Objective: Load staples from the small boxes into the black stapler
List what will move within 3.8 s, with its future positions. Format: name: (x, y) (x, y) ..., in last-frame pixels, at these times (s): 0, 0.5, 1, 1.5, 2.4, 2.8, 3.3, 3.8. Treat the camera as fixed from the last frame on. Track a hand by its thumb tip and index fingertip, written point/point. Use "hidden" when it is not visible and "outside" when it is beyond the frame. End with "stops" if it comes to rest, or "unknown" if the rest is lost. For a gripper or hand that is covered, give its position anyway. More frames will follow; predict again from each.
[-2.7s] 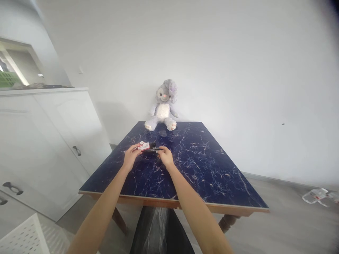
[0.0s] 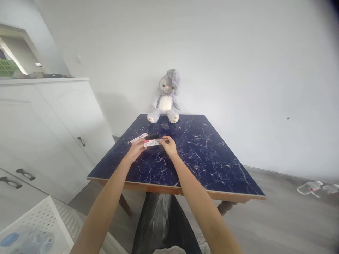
right hand: (161, 141)/(162, 139) (159, 140)/(160, 141) (160, 139)/(162, 138) (159, 141)/(160, 140) (165, 144)/(168, 137) (159, 147)/(163, 136) (155, 149)/(159, 136) (156, 149)/(159, 136)

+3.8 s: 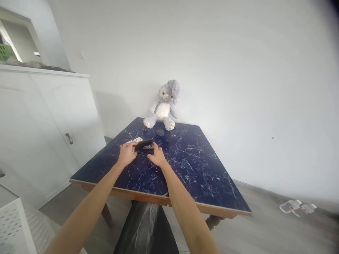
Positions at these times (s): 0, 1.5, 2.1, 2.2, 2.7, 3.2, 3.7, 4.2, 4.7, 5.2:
left hand: (135, 153)/(137, 144) (130, 146)/(130, 145) (134, 151)/(138, 147) (133, 151)/(137, 148) (133, 149)/(136, 149) (134, 153)/(137, 148) (141, 151)/(146, 143) (140, 151)/(143, 141) (138, 152)/(145, 144) (132, 143)/(132, 139)
right hand: (149, 155)/(154, 142) (150, 153)/(153, 145) (148, 157)/(149, 142) (149, 156)/(149, 142) (154, 148)/(156, 136) (151, 149)/(152, 137) (150, 148)/(152, 136) (152, 148)/(152, 138) (150, 149)/(151, 139) (148, 149)/(151, 139)

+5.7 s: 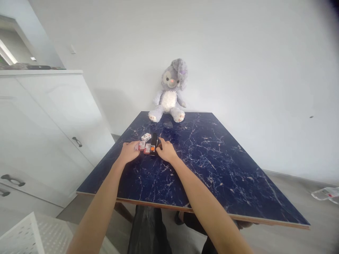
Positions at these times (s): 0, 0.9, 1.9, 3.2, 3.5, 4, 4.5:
black stapler with orange button: (154, 145) (153, 144) (153, 144) (154, 145) (155, 140) (159, 145) (183, 148)
red and white staple box: (141, 145) (164, 144) (160, 140) (159, 140) (165, 143) (176, 148) (190, 154)
red and white staple box: hidden (140, 141) (136, 139) (177, 166) stops
left hand: (138, 149)/(142, 143) (139, 144)/(138, 144) (139, 142)/(135, 140) (152, 139)/(149, 135) (155, 145)/(154, 138) (159, 142)/(161, 139) (179, 142)/(182, 142)
right hand: (159, 148)/(158, 138) (165, 142)/(166, 140) (164, 147)/(163, 139) (162, 141)/(158, 139) (162, 143)/(160, 138) (171, 152)/(167, 147) (190, 158)/(185, 146)

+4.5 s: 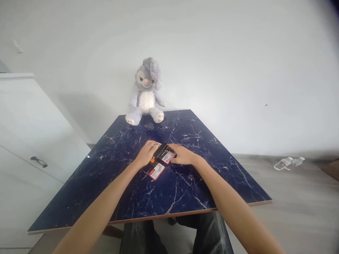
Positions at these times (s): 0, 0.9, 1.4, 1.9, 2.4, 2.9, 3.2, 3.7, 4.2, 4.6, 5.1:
red and white staple box: (119, 158) (119, 158) (128, 156) (136, 154) (144, 153) (158, 150) (159, 150) (155, 147) stops
left hand: (157, 146)/(161, 145) (152, 155)/(151, 149) (148, 142)/(152, 142) (150, 150)/(157, 147) (143, 158)/(144, 141) (156, 154)/(155, 139) (154, 149)/(157, 145) (151, 145)/(152, 143) (149, 143)/(149, 141) (147, 141)/(150, 141) (151, 144)/(150, 141)
right hand: (170, 160)/(164, 149) (169, 156)/(171, 154) (177, 154)/(177, 154) (175, 153)/(173, 152) (176, 148)/(177, 147) (163, 156)/(162, 139) (162, 155)/(161, 145) (164, 152)/(163, 142) (167, 149)/(163, 143) (167, 148)/(168, 149) (168, 146)/(166, 146)

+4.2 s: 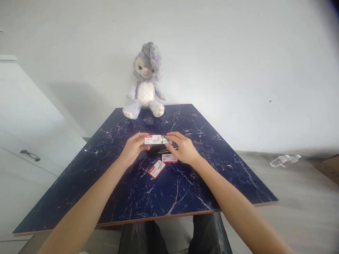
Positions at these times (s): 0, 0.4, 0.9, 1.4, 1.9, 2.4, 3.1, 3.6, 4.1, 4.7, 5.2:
red and white staple box: (153, 140) (154, 141) (155, 140) (155, 138) (158, 138) (154, 139) (143, 164) stops
left hand: (148, 138)/(149, 136) (146, 135)/(150, 136) (151, 139)/(150, 136) (151, 138)/(150, 135) (152, 140)/(150, 137) (151, 140)/(151, 137) (151, 149)/(152, 144) (153, 151)/(153, 145) stops
right hand: (169, 145)/(165, 138) (169, 144)/(169, 145) (170, 142)/(167, 142) (188, 126)/(186, 125) (172, 136)/(171, 136) (171, 138)/(172, 134) (177, 148)/(177, 146) (175, 151)/(175, 149) (177, 149)/(177, 147) (176, 151)/(174, 147) (176, 147)/(175, 146)

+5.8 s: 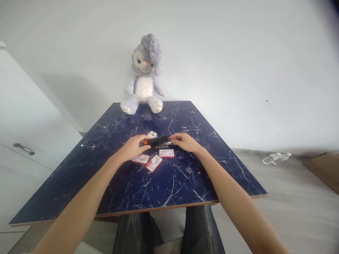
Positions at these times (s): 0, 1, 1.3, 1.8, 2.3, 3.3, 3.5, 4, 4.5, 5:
red and white staple box: (166, 153) (166, 153) (166, 153) (166, 153) (166, 153) (166, 153) (166, 153) (166, 153) (166, 153) (174, 152)
left hand: (150, 145)/(151, 140) (151, 146)/(151, 140) (150, 146)/(151, 140) (151, 146)/(151, 140) (151, 146)/(151, 140) (150, 146)/(151, 140) (149, 149)/(150, 142) (149, 149)/(151, 134) (155, 149)/(158, 141) (152, 172)/(161, 144)
right hand: (173, 141)/(170, 140) (172, 142)/(170, 143) (172, 139)/(170, 142) (171, 141)/(170, 142) (171, 138)/(173, 142) (170, 142)/(173, 141) (181, 138)/(182, 142) (169, 143)/(174, 147) (171, 138)/(176, 147) (171, 158)/(173, 148)

